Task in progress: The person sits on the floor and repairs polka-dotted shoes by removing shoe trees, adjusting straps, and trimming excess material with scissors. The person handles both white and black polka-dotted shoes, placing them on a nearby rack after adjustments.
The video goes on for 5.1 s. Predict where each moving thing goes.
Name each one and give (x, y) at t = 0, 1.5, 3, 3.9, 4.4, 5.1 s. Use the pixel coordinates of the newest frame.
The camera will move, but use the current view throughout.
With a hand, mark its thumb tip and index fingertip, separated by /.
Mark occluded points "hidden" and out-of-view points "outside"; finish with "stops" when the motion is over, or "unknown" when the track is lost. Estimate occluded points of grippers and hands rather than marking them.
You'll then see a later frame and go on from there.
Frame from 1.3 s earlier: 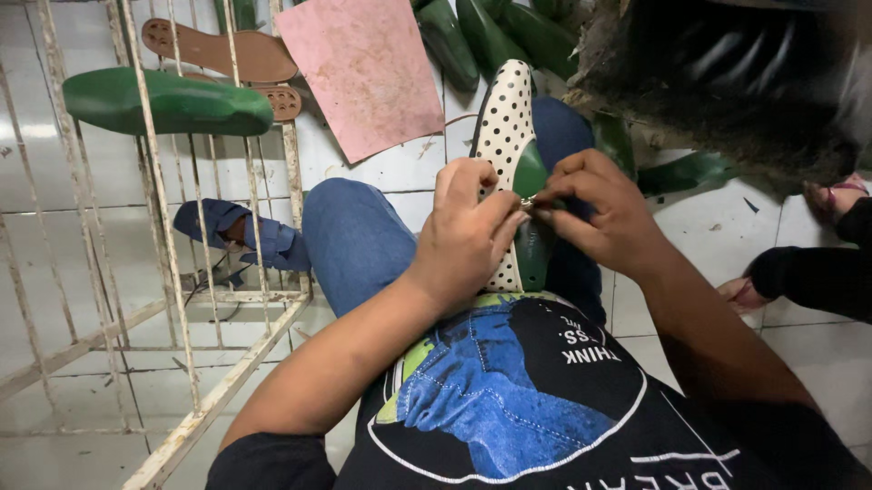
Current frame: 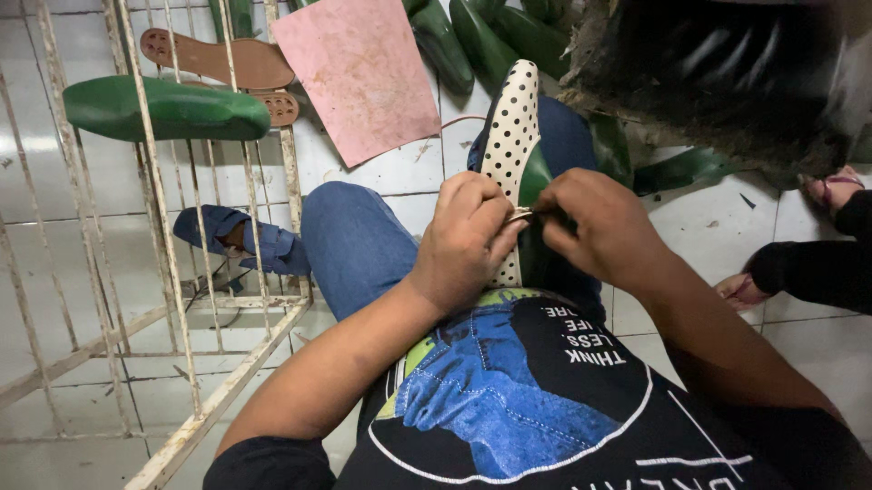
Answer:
white polka-dot shoe: (507, 157) (497, 158) (495, 153) (496, 149) (483, 152) (491, 91)
green shoe last: (534, 218) (525, 218) (528, 185) (526, 182) (511, 200) (498, 32)
left hand: (520, 228)/(509, 214) (492, 202)/(483, 192) (517, 235)/(493, 204) (503, 224)/(494, 216) (510, 164)/(461, 124) (407, 51)/outside
right hand: (547, 226)/(544, 207) (536, 208)/(536, 191) (535, 219)/(531, 194) (535, 225)/(538, 209) (510, 243)/(532, 198) (582, 10)/outside

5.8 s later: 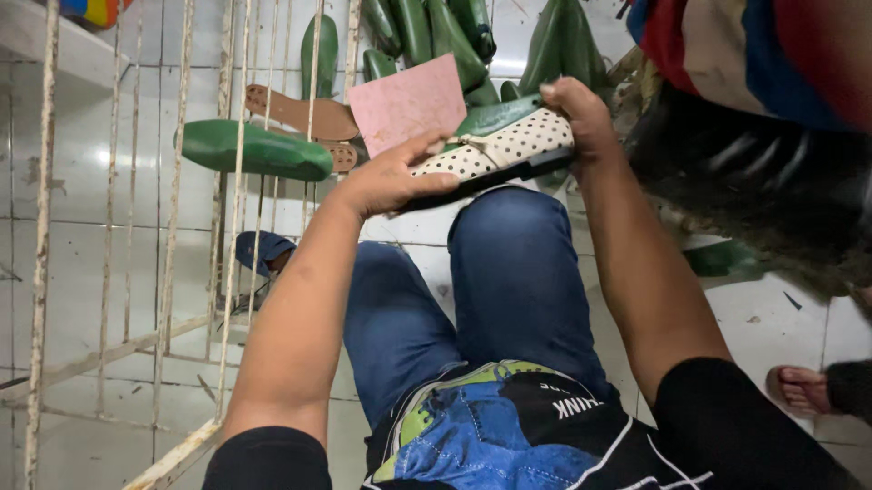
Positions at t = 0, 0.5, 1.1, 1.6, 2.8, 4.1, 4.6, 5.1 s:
white polka-dot shoe: (490, 158) (489, 164) (481, 166) (470, 165) (427, 159) (368, 327) (351, 300) (397, 299)
green shoe last: (493, 120) (488, 134) (479, 138) (466, 137) (439, 96) (259, 215) (241, 221) (241, 221)
left hand: (451, 181)/(446, 131) (458, 190)/(447, 148) (453, 193)/(441, 157) (445, 196)/(424, 159) (330, 175)/(330, 154) (277, 338)/(312, 300) (262, 294)/(294, 259) (335, 274)/(365, 261)
right hand: (551, 85)/(553, 93) (527, 108)/(543, 117) (525, 106)/(519, 113) (514, 104)/(503, 114) (480, 106)/(477, 68) (290, 230)/(298, 189) (387, 271)/(380, 263) (443, 321)/(455, 314)

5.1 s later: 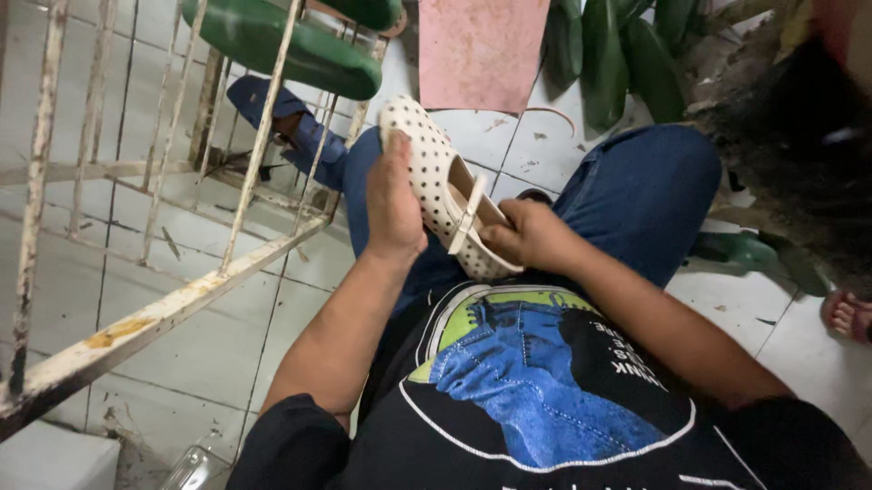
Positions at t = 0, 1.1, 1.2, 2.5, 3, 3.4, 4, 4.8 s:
white polka-dot shoe: (447, 193) (520, 147) (530, 135) outside outside (557, 99) (527, 68) (553, 99)
left hand: (395, 140)/(427, 136) (517, 51)/(516, 74) (515, 29)/(523, 58) outside outside outside/(594, 50) outside outside
right hand: (484, 232)/(496, 228) (530, 226)/(516, 214) (533, 213)/(522, 195) outside outside outside (566, 126)/(544, 102) (555, 171)/(541, 133)

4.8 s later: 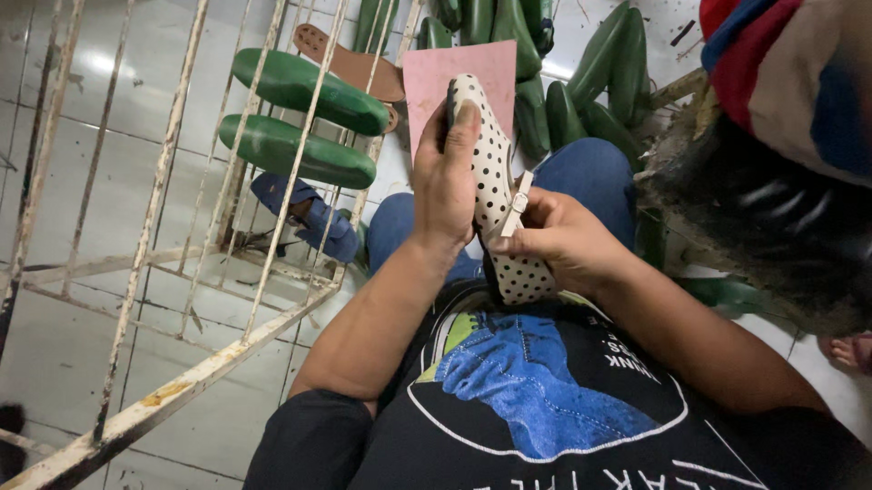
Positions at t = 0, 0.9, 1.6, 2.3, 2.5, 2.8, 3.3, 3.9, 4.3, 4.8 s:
white polka-dot shoe: (496, 191) (455, 147) (449, 163) (409, 133) (431, 111) (483, 114) (489, 125) (491, 131) (470, 124) (466, 138)
left hand: (464, 111)/(478, 100) (281, 150)/(407, 84) (466, 204)/(462, 141) (260, 164)/(357, 65) (362, 104)/(413, 58) (440, 82)/(482, 78) (445, 83)/(487, 85) (450, 86)/(485, 89) (387, 64)/(487, 52) (376, 87)/(470, 71)
right hand: (504, 244)/(493, 215) (554, 90)/(536, 61) (499, 125)/(497, 84) (530, 146)/(530, 162) (531, 159)/(533, 126) (494, 193)/(481, 174) (494, 197)/(482, 187) (499, 206)/(494, 190) (554, 193)/(555, 167) (528, 178)/(522, 169)

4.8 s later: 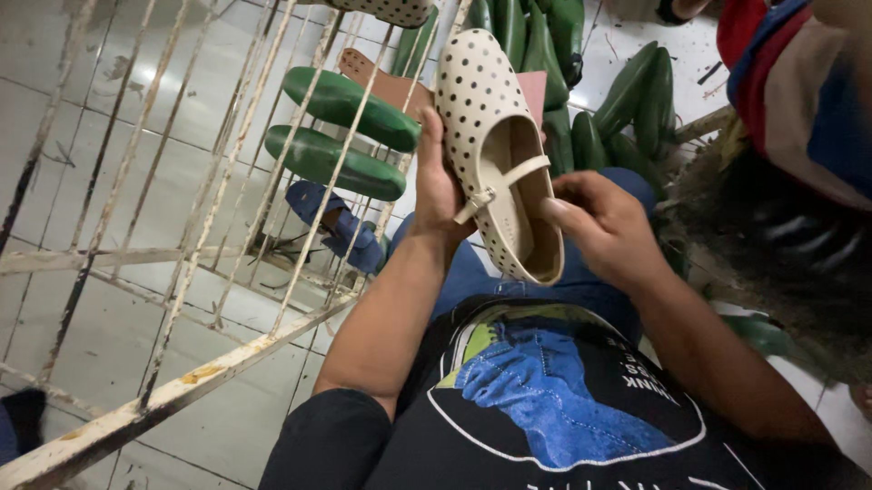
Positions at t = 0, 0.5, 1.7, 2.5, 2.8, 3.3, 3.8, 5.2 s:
white polka-dot shoe: (499, 161) (466, 150) (290, 16) (302, 1) stops
black polka-dot shoe: hidden hidden outside outside (601, 92) (711, 210) (632, 198) (574, 211)
green shoe last: hidden hidden hidden hidden outside outside (743, 84) (639, 145)
left hand: (419, 109)/(507, 100) (383, 142)/(433, 103) (286, 149)/(286, 115) (463, 95)/(466, 67) outside (809, 217)/(813, 131) (690, 221)/(700, 92) (542, 116)/(616, 116)
right hand: (555, 204)/(549, 194) (551, 191)/(544, 176) (378, 15)/(379, 39) outside outside outside (777, 210)/(856, 151) (797, 78)/(779, 34)

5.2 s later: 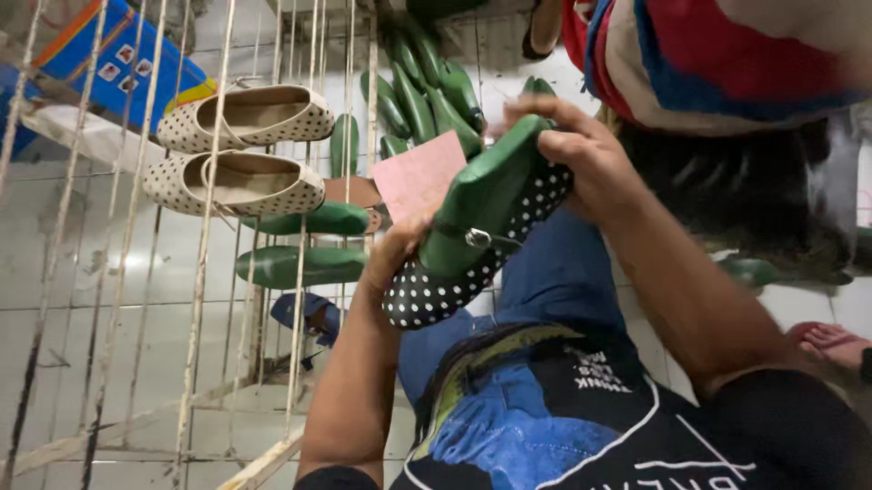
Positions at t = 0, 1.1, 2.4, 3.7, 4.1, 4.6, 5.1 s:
black polka-dot shoe: (484, 252) (492, 179) (482, 185) (425, 237) (414, 293) (392, 281) (425, 255)
green shoe last: (484, 197) (498, 148) (485, 150) (534, 264) (452, 220) (408, 172) (330, 147)
left hand: (409, 204)/(469, 182) (426, 169)/(436, 177) (416, 202)/(430, 204) (385, 198)/(392, 193) (346, 282)/(411, 258) (315, 298)/(380, 256) (342, 254)/(385, 226)
right hand: (545, 130)/(526, 109) (528, 129)/(526, 134) (525, 123)/(510, 132) (572, 289)/(568, 266) (500, 227)/(487, 204) (430, 147)/(414, 165) (336, 160)/(325, 131)

